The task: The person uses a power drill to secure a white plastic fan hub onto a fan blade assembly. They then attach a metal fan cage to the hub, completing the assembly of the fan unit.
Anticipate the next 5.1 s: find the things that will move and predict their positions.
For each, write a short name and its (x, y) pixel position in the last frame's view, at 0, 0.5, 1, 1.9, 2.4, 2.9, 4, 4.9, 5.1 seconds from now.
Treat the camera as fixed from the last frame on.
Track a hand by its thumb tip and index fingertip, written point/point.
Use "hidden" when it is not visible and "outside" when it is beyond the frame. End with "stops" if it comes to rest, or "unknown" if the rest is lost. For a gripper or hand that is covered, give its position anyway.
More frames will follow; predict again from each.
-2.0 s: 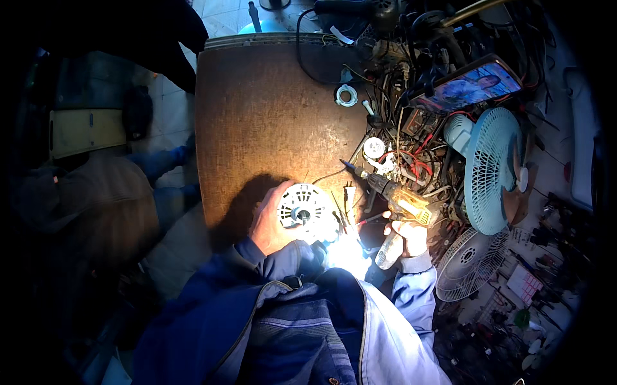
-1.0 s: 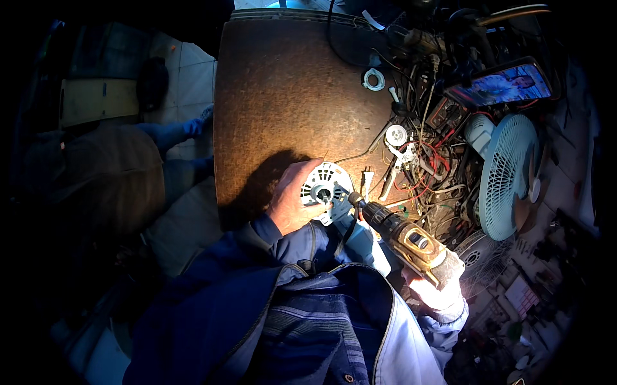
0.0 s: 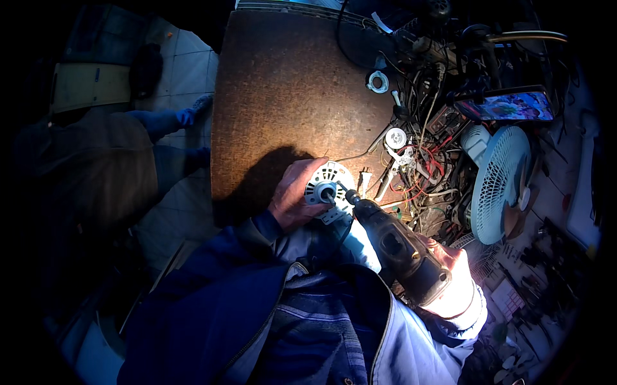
white fan motor with stand arm: (331, 189) (329, 189) (331, 189) (331, 189) (331, 189) (332, 190) (282, 198) (271, 191) (271, 191)
yellow and black cordless drill: (401, 250) (384, 259) (394, 253) (393, 244) (394, 242) (381, 255) (408, 194) (420, 191) (420, 191)
round white plastic cap: (395, 139) (395, 139) (395, 139) (395, 139) (395, 139) (395, 139) (395, 139) (367, 141) (344, 144)
left hand: (330, 205)/(326, 161) (330, 205)/(324, 160) (330, 205)/(325, 161) (332, 206)/(327, 161) (332, 206)/(327, 160) (328, 206)/(327, 160) (284, 209)/(270, 167) (273, 204)/(257, 161) (273, 202)/(255, 159)
right hand: (394, 287)/(404, 236) (394, 290)/(403, 232) (399, 278)/(406, 234) (403, 272)/(398, 238) (409, 269)/(397, 237) (417, 258)/(406, 225) (388, 208)/(386, 193) (351, 154)/(368, 137) (327, 163)/(343, 143)

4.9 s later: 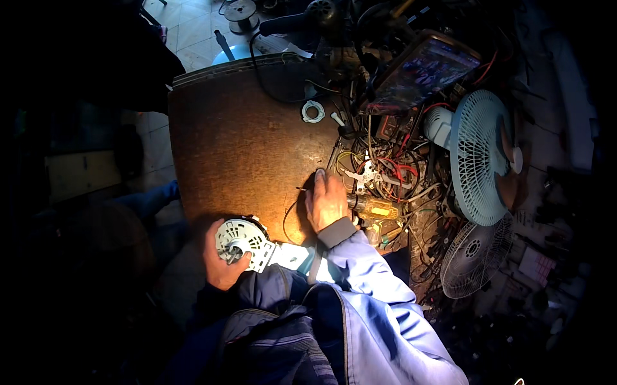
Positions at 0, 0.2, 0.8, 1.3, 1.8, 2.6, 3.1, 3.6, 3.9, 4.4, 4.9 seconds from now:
yellow and black cordless drill: (376, 208) (376, 208) (376, 208) (376, 208) (376, 208) (376, 208) (376, 208) (376, 208) (359, 205) (357, 208) (419, 205)
round white plastic cap: (320, 172) (299, 182) (284, 199) stops
light blue plastic ring nut: (312, 112) (312, 112) (312, 112) (289, 149) stops
left hand: (248, 255)/(224, 221) (248, 254)/(222, 220) (249, 256)/(222, 222) (251, 257)/(224, 224) (249, 257)/(224, 223) (253, 258)/(226, 224) (251, 260)/(225, 225) (248, 258)/(222, 225) (246, 257)/(220, 223) (246, 254)/(218, 223) (240, 255)/(210, 224)
right hand: (312, 189)/(323, 168) (293, 204)/(300, 181) (284, 179)/(294, 154) (289, 171)/(296, 144) (324, 164)/(333, 142) (328, 138)/(338, 122) (298, 130)/(300, 103) (334, 194)/(344, 174) (361, 225)/(376, 203) (356, 215)/(361, 190) (409, 203)/(421, 199)

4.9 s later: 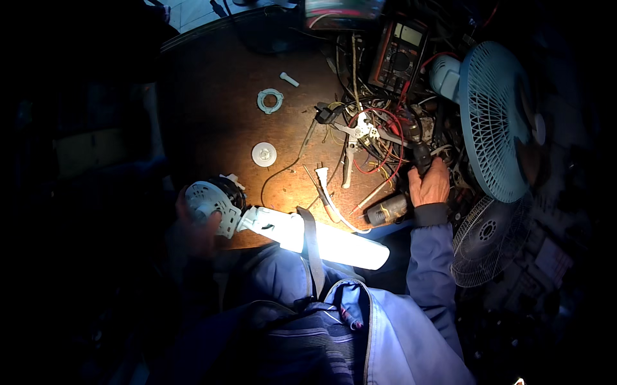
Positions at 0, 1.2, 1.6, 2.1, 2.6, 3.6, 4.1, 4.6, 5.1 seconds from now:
white fan motor with stand arm: (214, 207) (212, 208) (213, 208) (214, 208) (215, 210) (216, 208) (214, 209) (216, 211) (194, 200)
yellow and black cordless drill: (421, 164) (434, 185) stops
metal wire stripper pliers: (361, 132) (374, 127) (385, 124) (384, 136) stops
left hand: (216, 219)/(187, 185) (215, 218)/(186, 187) (218, 219)/(189, 188) (219, 220)/(191, 189) (219, 222)/(192, 189) (220, 221)/(192, 190) (217, 220)/(189, 188) (237, 240)/(229, 223) (242, 230)/(229, 215)
right hand: (415, 168)/(428, 165) (373, 157)/(385, 156) (401, 152)/(408, 147) (410, 128)/(423, 114) (350, 139)/(362, 115) (370, 175)/(375, 157) (347, 202)/(354, 189) (316, 261)/(327, 227) (300, 255)/(307, 224)

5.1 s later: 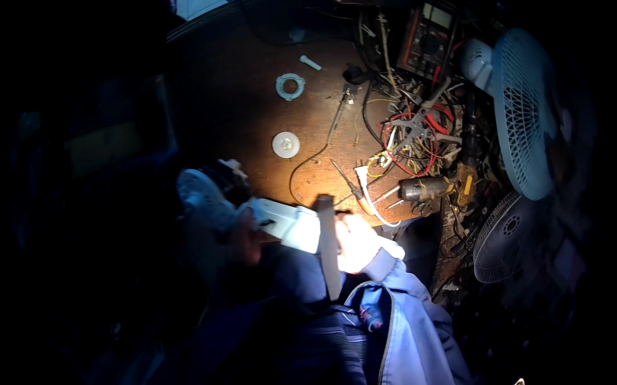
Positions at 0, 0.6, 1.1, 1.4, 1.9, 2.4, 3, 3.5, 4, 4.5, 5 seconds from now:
white fan motor with stand arm: (210, 197) (141, 93) (184, 106) (199, 157) (275, 202) (305, 202) (310, 198) (310, 202) (302, 203) (291, 205) (297, 201)
left hand: (263, 226)/(248, 211) (151, 114)/(173, 109) (185, 155)/(192, 132) (212, 193)/(217, 173) (274, 240)/(277, 220) (289, 233)/(290, 214) (298, 228)/(292, 215) (296, 229)/(289, 217) (296, 231)/(287, 204) (284, 219)/(270, 179) (296, 216)/(285, 186)
right hand: (324, 251)/(331, 218) (223, 224)/(249, 168) (297, 249)/(297, 238) (393, 210)/(399, 205) (397, 200)/(398, 199) (336, 209)/(334, 201) (298, 196)/(293, 188) (299, 194)/(293, 188) (403, 200)/(405, 204) (446, 173)/(438, 173) (457, 171)/(449, 171)

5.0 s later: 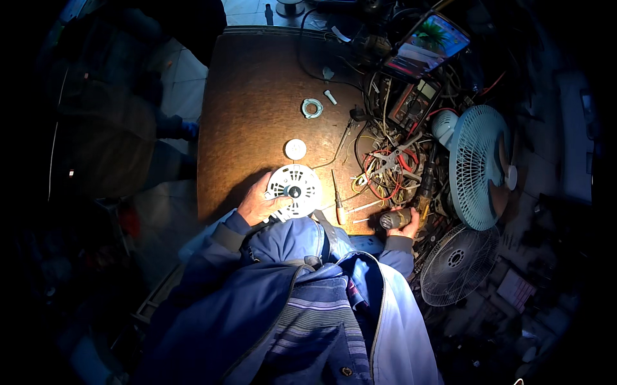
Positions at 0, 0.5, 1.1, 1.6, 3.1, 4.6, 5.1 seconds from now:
yellow and black cordless drill: (421, 204) (413, 226) (400, 227) (346, 220) (314, 229) (378, 220) (395, 181)
left hand: (291, 200)/(286, 177) (296, 203)/(289, 177) (301, 209)/(298, 174) (302, 210)/(297, 175) (302, 211)/(296, 175) (304, 212)/(298, 175) (290, 203)/(281, 176)
right hand: (414, 206)/(408, 206) (413, 242)/(404, 238) (404, 247)/(403, 227) (372, 251)/(367, 217) (346, 260)/(350, 217) (392, 247)/(395, 211) (391, 199)/(390, 187)

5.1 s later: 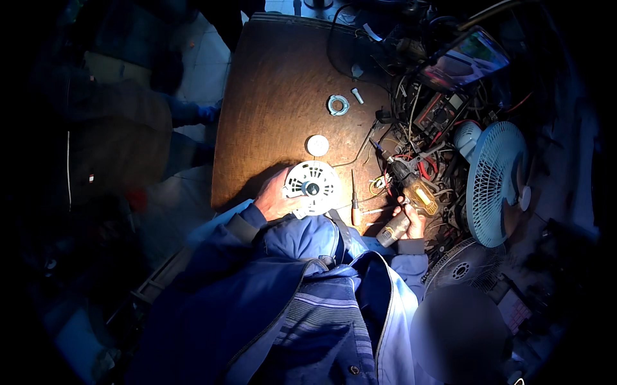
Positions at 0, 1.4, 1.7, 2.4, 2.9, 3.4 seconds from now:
white fan motor with stand arm: (311, 188) (294, 175) (283, 154) (268, 158) stops
yellow and black cordless drill: (414, 189) (402, 194) (402, 191) (402, 191) (402, 191) hidden
white wire fan cage: (461, 270) (461, 270) (461, 270) (462, 278) (465, 297) (418, 186)
left hand: (307, 200)/(300, 172) (291, 202)/(298, 173) (276, 175)/(283, 158) (267, 179)/(270, 161) (262, 173)/(266, 158) (253, 189)/(253, 171)
right hand: (406, 205)/(407, 193) (384, 213)/(389, 214) (429, 252)/(418, 240) (426, 284)/(425, 275) (404, 315)/(403, 309) (396, 291)/(386, 282)

